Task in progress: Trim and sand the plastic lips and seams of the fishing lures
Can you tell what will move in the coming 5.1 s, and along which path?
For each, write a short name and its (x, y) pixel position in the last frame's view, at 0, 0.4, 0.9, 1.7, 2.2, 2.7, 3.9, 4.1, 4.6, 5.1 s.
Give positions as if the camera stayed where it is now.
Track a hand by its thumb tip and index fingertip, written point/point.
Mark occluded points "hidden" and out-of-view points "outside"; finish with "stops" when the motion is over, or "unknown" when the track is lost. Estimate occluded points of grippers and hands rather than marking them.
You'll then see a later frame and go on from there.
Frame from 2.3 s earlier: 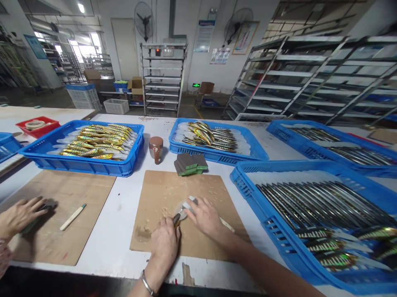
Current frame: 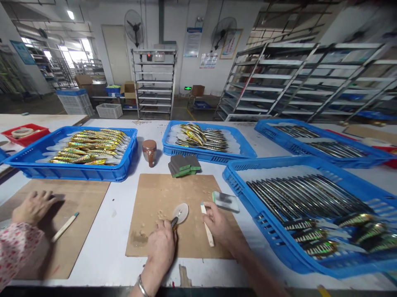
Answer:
white stick-shaped trimming knife: (207, 226) (204, 213) (202, 217) (202, 221) (202, 222) (202, 222) (201, 224) (202, 220) (203, 219) (200, 223)
right hand: (206, 215)/(201, 208) (197, 210)/(197, 215) (195, 216)/(190, 216) (194, 218)/(189, 219) (194, 219)/(190, 220) (194, 219)/(190, 221) (192, 221)/(189, 223) (194, 218)/(190, 220) (195, 217)/(190, 219) (192, 221)/(189, 222)

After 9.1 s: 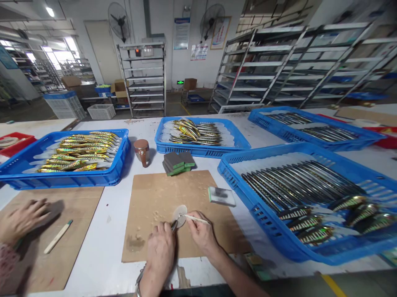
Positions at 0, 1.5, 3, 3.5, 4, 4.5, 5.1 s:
gray and green sanding sponge: (221, 196) (221, 196) (217, 193) (186, 216) (185, 216) (186, 218) (186, 219)
white stick-shaped trimming knife: (196, 219) (199, 214) (184, 193) stops
right hand: (188, 217)/(186, 220) (190, 215)/(187, 218) (216, 199)/(213, 187) (185, 223)/(180, 210) stops

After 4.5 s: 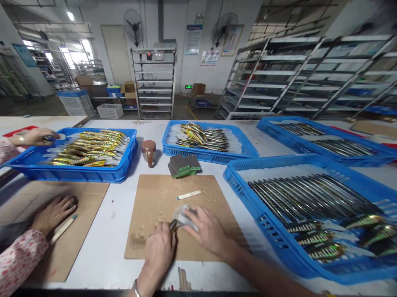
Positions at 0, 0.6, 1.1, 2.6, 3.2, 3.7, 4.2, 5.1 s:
gray and green sanding sponge: (188, 219) (188, 220) (193, 212) (187, 228) (188, 229) (194, 213) (188, 227) (191, 218)
right hand: (187, 221)/(185, 208) (186, 223)/(184, 211) (189, 223)/(186, 211) (185, 230)/(183, 216) (186, 229)/(184, 216) (188, 224)/(188, 212) (186, 229)/(184, 215) (188, 222)/(187, 210)

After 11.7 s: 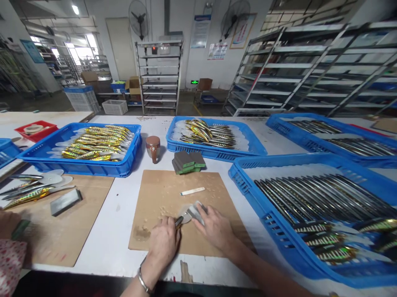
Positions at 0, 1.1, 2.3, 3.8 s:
fishing lure with clear plastic lip: (178, 221) (177, 221) (175, 220) (159, 222)
gray and green sanding sponge: (198, 213) (194, 222) (198, 231) (216, 216)
left hand: (174, 229)/(173, 227) (174, 228)/(173, 227) (172, 227)/(171, 225) (158, 225)/(158, 220)
right hand: (194, 218)/(194, 206) (194, 224)/(192, 210) (197, 236)/(193, 220) (213, 219)/(211, 203)

